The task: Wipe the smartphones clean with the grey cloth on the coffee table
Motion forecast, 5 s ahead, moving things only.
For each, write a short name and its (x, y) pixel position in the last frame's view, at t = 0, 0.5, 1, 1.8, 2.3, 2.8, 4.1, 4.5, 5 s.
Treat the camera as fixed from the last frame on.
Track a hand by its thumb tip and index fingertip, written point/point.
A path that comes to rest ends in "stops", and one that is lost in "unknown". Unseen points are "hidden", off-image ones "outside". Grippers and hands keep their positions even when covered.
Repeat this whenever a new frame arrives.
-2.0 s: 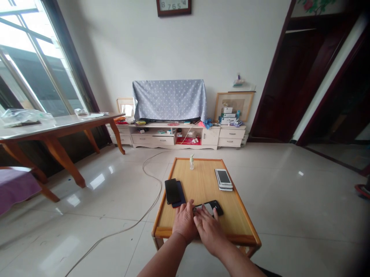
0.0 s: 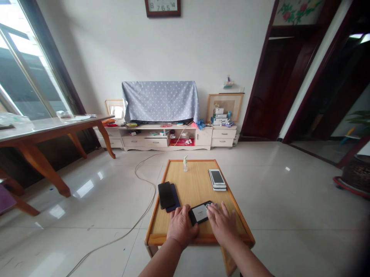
small grey cloth: (212, 206) (213, 210) (205, 206) (209, 212) (215, 209) (216, 205) (201, 209) (195, 208) (200, 210)
right hand: (209, 212)/(207, 207) (211, 220)/(210, 209) (200, 216)/(199, 206) (203, 223)/(204, 212) (211, 217)/(213, 208) (212, 210)/(212, 204) (198, 218)/(197, 210) (193, 214)/(192, 208) (198, 218)/(196, 209)

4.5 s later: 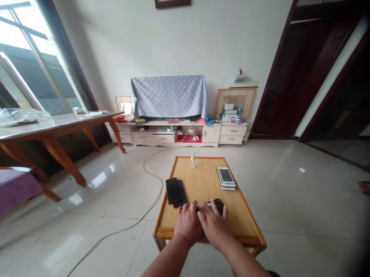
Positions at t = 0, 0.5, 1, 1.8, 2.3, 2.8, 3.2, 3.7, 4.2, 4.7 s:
small grey cloth: (203, 205) (208, 208) (209, 214) (209, 217) (218, 200) (221, 205) (218, 202) (220, 208) (221, 203) (229, 213)
right hand: (201, 211)/(199, 205) (206, 216)/(204, 207) (206, 223)/(203, 213) (204, 224)/(201, 217) (211, 206)/(213, 200) (216, 217)/(216, 206) (212, 210)/(213, 200) (214, 221)/(214, 209) (217, 214)/(218, 203) (235, 211)/(231, 207)

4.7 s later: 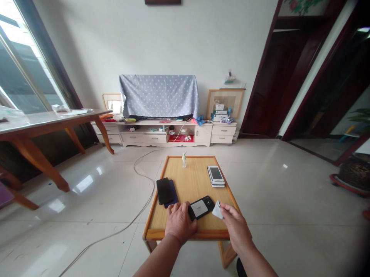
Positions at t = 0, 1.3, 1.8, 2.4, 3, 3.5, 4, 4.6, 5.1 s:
black smartphone with white back label: (201, 208) (201, 207) (202, 207) (201, 208) (200, 206) (198, 201) (200, 203) (203, 207) (204, 207)
small grey cloth: (218, 210) (208, 200) (215, 198) (216, 200) (215, 197) (207, 192) (210, 191) (211, 192) (212, 195)
left hand: (193, 222)/(192, 208) (198, 222)/(194, 206) (198, 220)/(193, 209) (198, 223)/(193, 213) (195, 221)/(190, 214) (190, 205)/(188, 211) (188, 200)/(189, 203) (200, 220)/(194, 197) (201, 220)/(196, 205)
right hand: (223, 208)/(220, 204) (211, 206)/(206, 202) (219, 197)/(215, 196) (215, 196)/(214, 196) (215, 194)/(214, 193) (209, 196)/(205, 189) (209, 193)/(207, 192) (208, 194)/(208, 197) (211, 191)/(211, 193)

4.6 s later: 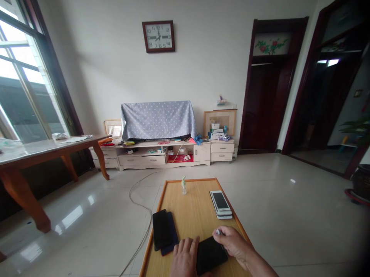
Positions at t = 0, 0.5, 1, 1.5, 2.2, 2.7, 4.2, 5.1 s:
black smartphone with white back label: (211, 254) (212, 253) (211, 252) (209, 254) (215, 258) (213, 267) (207, 259) (208, 256)
small grey cloth: (218, 232) (220, 233) (224, 233) (217, 255) (212, 262) (229, 253) (201, 265) (194, 259)
left hand: (208, 276)/(199, 238) (209, 276)/(202, 249) (210, 273)/(204, 252) (215, 265)/(209, 248) (212, 271)/(215, 270) (200, 276)/(194, 255) outside/(194, 255) outside/(192, 251)
right hand: (215, 235)/(216, 238) (218, 229)/(218, 231) (224, 226)/(224, 229) (215, 245)/(217, 252) (212, 274)/(206, 273) (229, 249)/(227, 248) outside/(199, 268) (197, 273)/(191, 258)

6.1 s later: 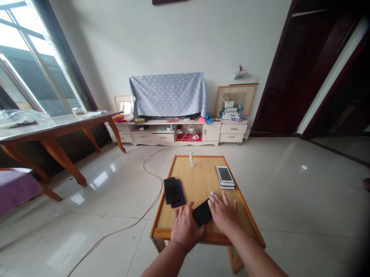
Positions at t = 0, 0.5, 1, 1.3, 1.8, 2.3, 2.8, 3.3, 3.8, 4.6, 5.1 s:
small grey cloth: (212, 196) (214, 199) (217, 206) (219, 204) (205, 218) (207, 214) (212, 205) (213, 200) (207, 201) (210, 196) (214, 197)
left hand: (201, 228)/(193, 203) (201, 228)/(195, 205) (202, 226)/(196, 207) (202, 226)/(197, 208) (203, 225)/(197, 209) (202, 225)/(198, 210) (202, 225)/(197, 211) (201, 226)/(197, 208) (201, 226)/(194, 205) (201, 225)/(195, 206) (202, 225)/(197, 208)
right hand: (209, 202)/(209, 196) (211, 207)/(210, 202) (221, 205)/(217, 205) (223, 203)/(221, 204) (210, 217)/(208, 222) (207, 218)/(206, 214) (214, 210)/(212, 207) (213, 204)/(212, 203) (207, 207)/(205, 203) (210, 202)/(208, 198) (216, 203)/(214, 197)

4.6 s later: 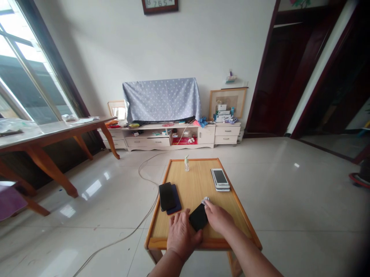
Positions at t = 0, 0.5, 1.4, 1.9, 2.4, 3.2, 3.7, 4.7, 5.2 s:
small grey cloth: (205, 201) (210, 201) (208, 214) (201, 221) (195, 223) (198, 213) (196, 225) (204, 217) (209, 206)
right hand: (205, 207)/(203, 202) (211, 207)/(210, 201) (211, 221)/(207, 217) (203, 225)/(200, 222) (197, 226)/(194, 223) (199, 217)/(196, 212) (199, 227)/(196, 224) (205, 221)/(202, 220) (210, 209)/(207, 207)

